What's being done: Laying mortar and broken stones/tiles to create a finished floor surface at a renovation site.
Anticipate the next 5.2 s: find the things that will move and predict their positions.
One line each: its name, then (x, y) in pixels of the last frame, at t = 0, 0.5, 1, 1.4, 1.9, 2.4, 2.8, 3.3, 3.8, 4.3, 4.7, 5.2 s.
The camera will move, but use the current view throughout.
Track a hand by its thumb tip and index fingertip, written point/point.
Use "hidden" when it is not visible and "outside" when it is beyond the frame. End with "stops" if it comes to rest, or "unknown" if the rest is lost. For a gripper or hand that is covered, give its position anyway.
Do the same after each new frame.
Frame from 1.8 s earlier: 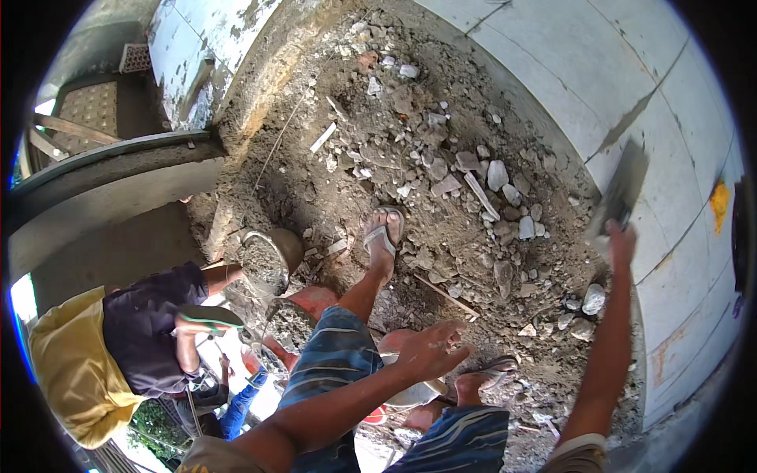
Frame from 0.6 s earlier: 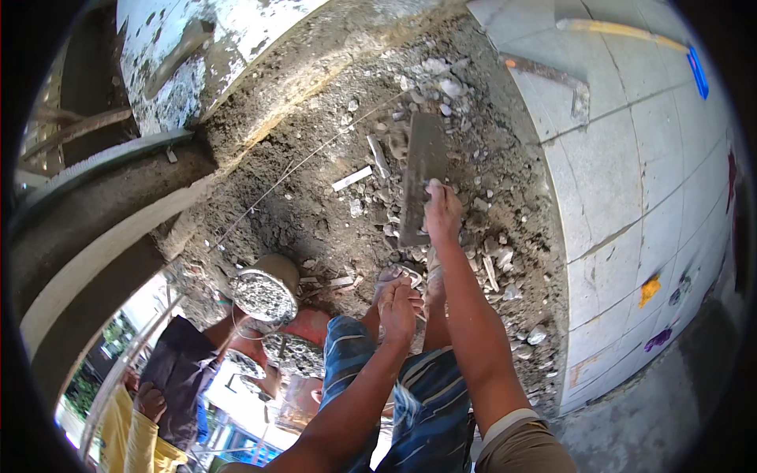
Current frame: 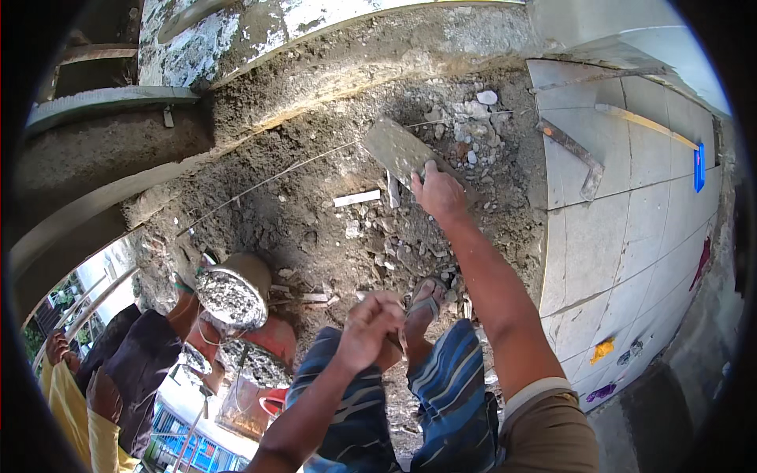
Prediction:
rectangular plastering trowel: (410, 162) (438, 195) (446, 184) (441, 189) (435, 173) (435, 184) (430, 183) (428, 164) (430, 260) (441, 254) (466, 251) (459, 231)
large brownish rock: hidden (411, 259) (411, 259) (411, 259) (411, 259) (411, 259) (411, 259) (411, 259) (411, 259) (411, 259) (392, 192) (402, 202)
left hand: (397, 314)/(401, 302) (347, 262)/(330, 229) (392, 163)/(380, 142) (399, 166)/(390, 151) (401, 170)/(392, 152) (391, 187)/(378, 173) (383, 188)/(372, 179) (367, 208)/(361, 195) (329, 294)/(314, 267) (363, 270)/(355, 241) (412, 216)/(416, 187) (397, 228)/(382, 192)
right hand: (420, 180)/(436, 177) (443, 210)/(458, 206) (451, 187)/(460, 173) (444, 186)/(453, 179) (436, 175)/(446, 167) (431, 178)/(441, 167) (430, 179)/(437, 168) (430, 167)/(440, 154) (429, 262)/(435, 245) (446, 258)/(455, 242) (475, 256)/(484, 246) (466, 233)/(473, 222)

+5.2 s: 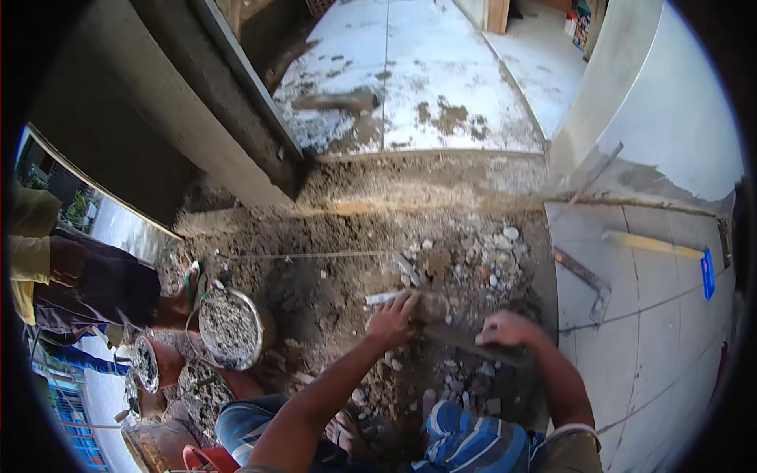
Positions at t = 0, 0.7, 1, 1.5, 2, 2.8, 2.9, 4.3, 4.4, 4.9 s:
rectangular plastering trowel: (473, 343) (433, 366) (469, 293) (475, 301) (461, 271) (442, 276) (438, 277) (471, 345) stops
large brownish rock: (426, 307) (354, 309) (300, 332) (327, 329) (324, 336) (333, 348) (331, 347) (337, 341) (336, 343) (317, 351)
hatchet-like hammer with orange-marked handle: (585, 277) (585, 277) (585, 277) (585, 277) (585, 277) (585, 277) (585, 277) (584, 302) (584, 308) (420, 229)
left hand: (414, 332)/(411, 292) (358, 332)/(348, 301) (301, 357)/(280, 321) (329, 353)/(312, 316) (327, 359)/(310, 321) (333, 377)/(316, 332) (333, 377)/(317, 332) (339, 363)/(322, 319) (337, 367)/(320, 322) (322, 371)/(303, 329)
right hand: (479, 343)/(487, 338) (436, 362)/(444, 355) (468, 293)/(478, 290) (478, 310)/(488, 303) (462, 280)/(471, 272) (440, 280)/(450, 269) (437, 275)/(447, 265) (590, 284)/(590, 285) (584, 303)/(586, 303) (452, 265)/(460, 247)

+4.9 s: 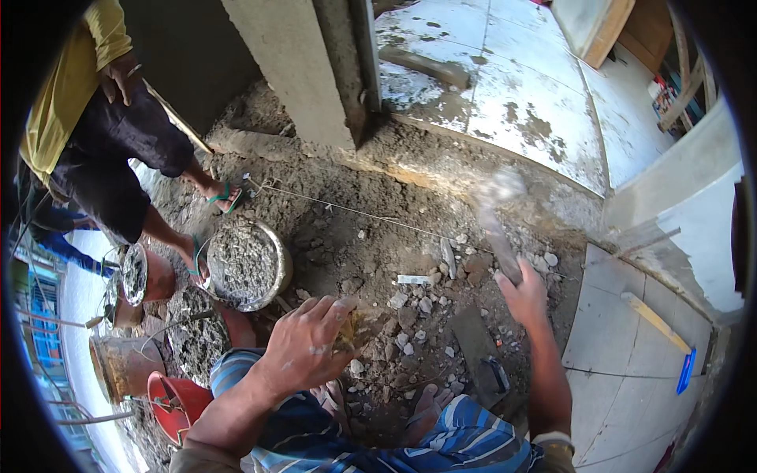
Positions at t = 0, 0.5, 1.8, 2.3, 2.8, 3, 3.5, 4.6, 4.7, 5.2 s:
rectangular plastering trowel: (480, 356) (480, 356) (447, 372) (526, 331) (527, 308) (528, 301) (536, 341) (515, 338) (501, 328) (499, 334)
large brownish rock: (355, 329) (291, 358) (404, 340) (355, 339) (371, 338) (367, 336) (361, 338) (367, 336) (361, 335) (361, 332)
hatchet-like hammer with orange-marked handle: (499, 236) (440, 142) (451, 147) stops
left hand: (356, 353)/(353, 304) (289, 384)/(274, 340) (386, 365)/(398, 319) (343, 362)/(349, 319) (357, 360)/(364, 317) (353, 359)/(362, 315) (344, 363)/(356, 318) (353, 356)/(363, 312) (349, 356)/(358, 312) (347, 354)/(357, 313)
right hand: (502, 277)/(514, 263) (469, 168)/(474, 152) (461, 367)/(467, 367) (528, 336)/(536, 340) (532, 303)/(539, 306) (530, 298)/(536, 299) (545, 345)/(542, 344) (523, 335)/(522, 339) (513, 328)/(515, 330) (642, 220)/(626, 233)

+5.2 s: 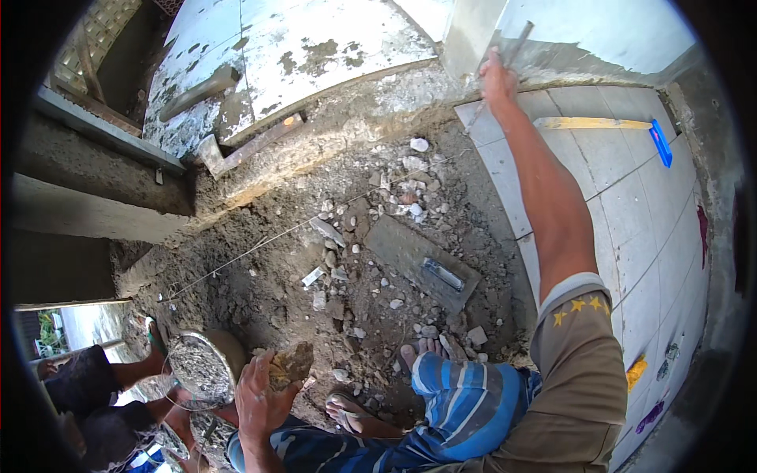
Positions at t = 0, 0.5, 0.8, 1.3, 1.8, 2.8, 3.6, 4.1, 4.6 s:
large brownish rock: (290, 365) (290, 357) (294, 361) (297, 379) (301, 382) (296, 383) (288, 379) (281, 377) (290, 371)
long thin rod: (500, 73) (496, 67) (511, 76) (651, 145) (578, 223) (562, 219) stops
left hand: (297, 389)/(272, 355) (296, 378)/(270, 344) (302, 382)/(276, 349) (305, 403)/(280, 367) (299, 406)/(279, 370) (302, 405)/(278, 369) (292, 403)/(268, 367) (282, 400)/(258, 366) (294, 392)/(273, 359)
right hand: (490, 48)/(484, 72) (493, 27)/(482, 48) outside/(522, 20) (721, 161)/(712, 170) (616, 293)/(614, 282) (532, 281)/(536, 280) (572, 280)/(573, 283) (533, 292)/(539, 291) (451, 284)/(460, 258)

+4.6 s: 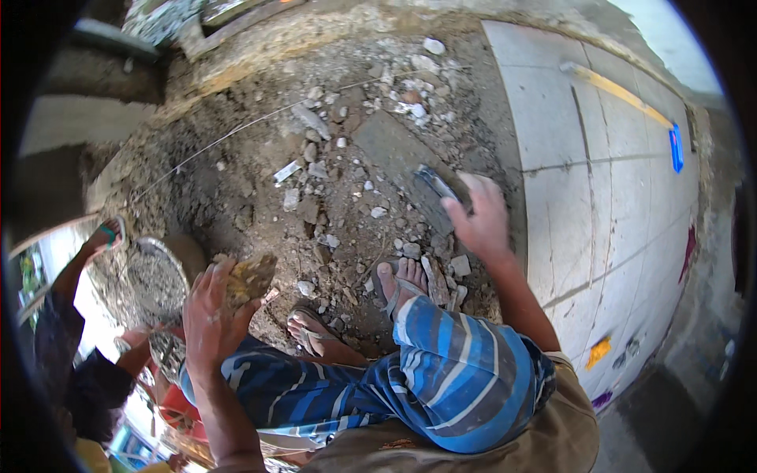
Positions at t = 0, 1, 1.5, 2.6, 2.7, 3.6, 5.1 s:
rectangular plastering trowel: (412, 169) (428, 239) (410, 181) (377, 140) (376, 151) (316, 162) (456, 204)
large brownish rock: (250, 279) (235, 315) (248, 299) (255, 295) (260, 292) (254, 290) (298, 324)
left hand: (252, 305)/(230, 262) (240, 343)/(212, 303) (252, 324)/(229, 284) (262, 322)/(243, 279) (260, 320)/(240, 274) (259, 314)/(239, 268) (301, 354)/(281, 328)
right hand: (450, 200)/(464, 174) (437, 233)/(445, 226) (419, 168)/(437, 159) (386, 139)/(409, 135) (382, 150)/(404, 143) (326, 174)/(331, 165) (461, 203)/(474, 203)

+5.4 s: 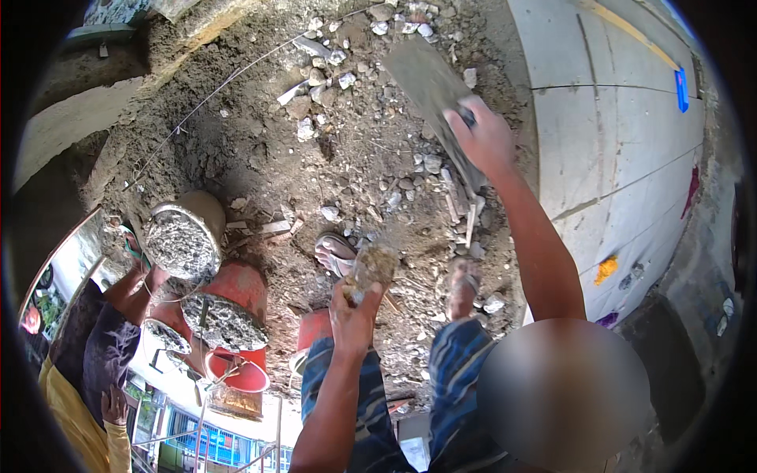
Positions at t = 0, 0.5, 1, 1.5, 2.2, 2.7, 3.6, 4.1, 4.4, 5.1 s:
rectangular plastering trowel: (441, 109) (449, 184) (445, 202) (442, 176) (406, 236) (503, 128) (458, 95) (424, 116) (444, 124) (464, 91)
large brownish rock: (373, 268) (407, 295) (399, 293) (311, 331) (315, 394) (303, 372) (297, 379) (303, 367) (303, 394) (338, 411)
left hand: (372, 289)/(357, 284) (410, 319)/(388, 300) (407, 305)/(401, 301) (319, 356)/(313, 329) (328, 410)/(320, 391) (320, 393)/(309, 375) (320, 398)/(297, 386) (323, 392)/(290, 379) (331, 417)/(295, 407) (367, 430)/(314, 416)
right hand: (450, 116)/(465, 108) (459, 186)/(464, 173) (458, 221)/(467, 209) (437, 192)/(445, 175) (407, 245)/(409, 228) (500, 123)/(509, 116) (461, 88)/(472, 84) (414, 125)/(418, 110) (442, 120)/(453, 111) (454, 87)/(467, 79)

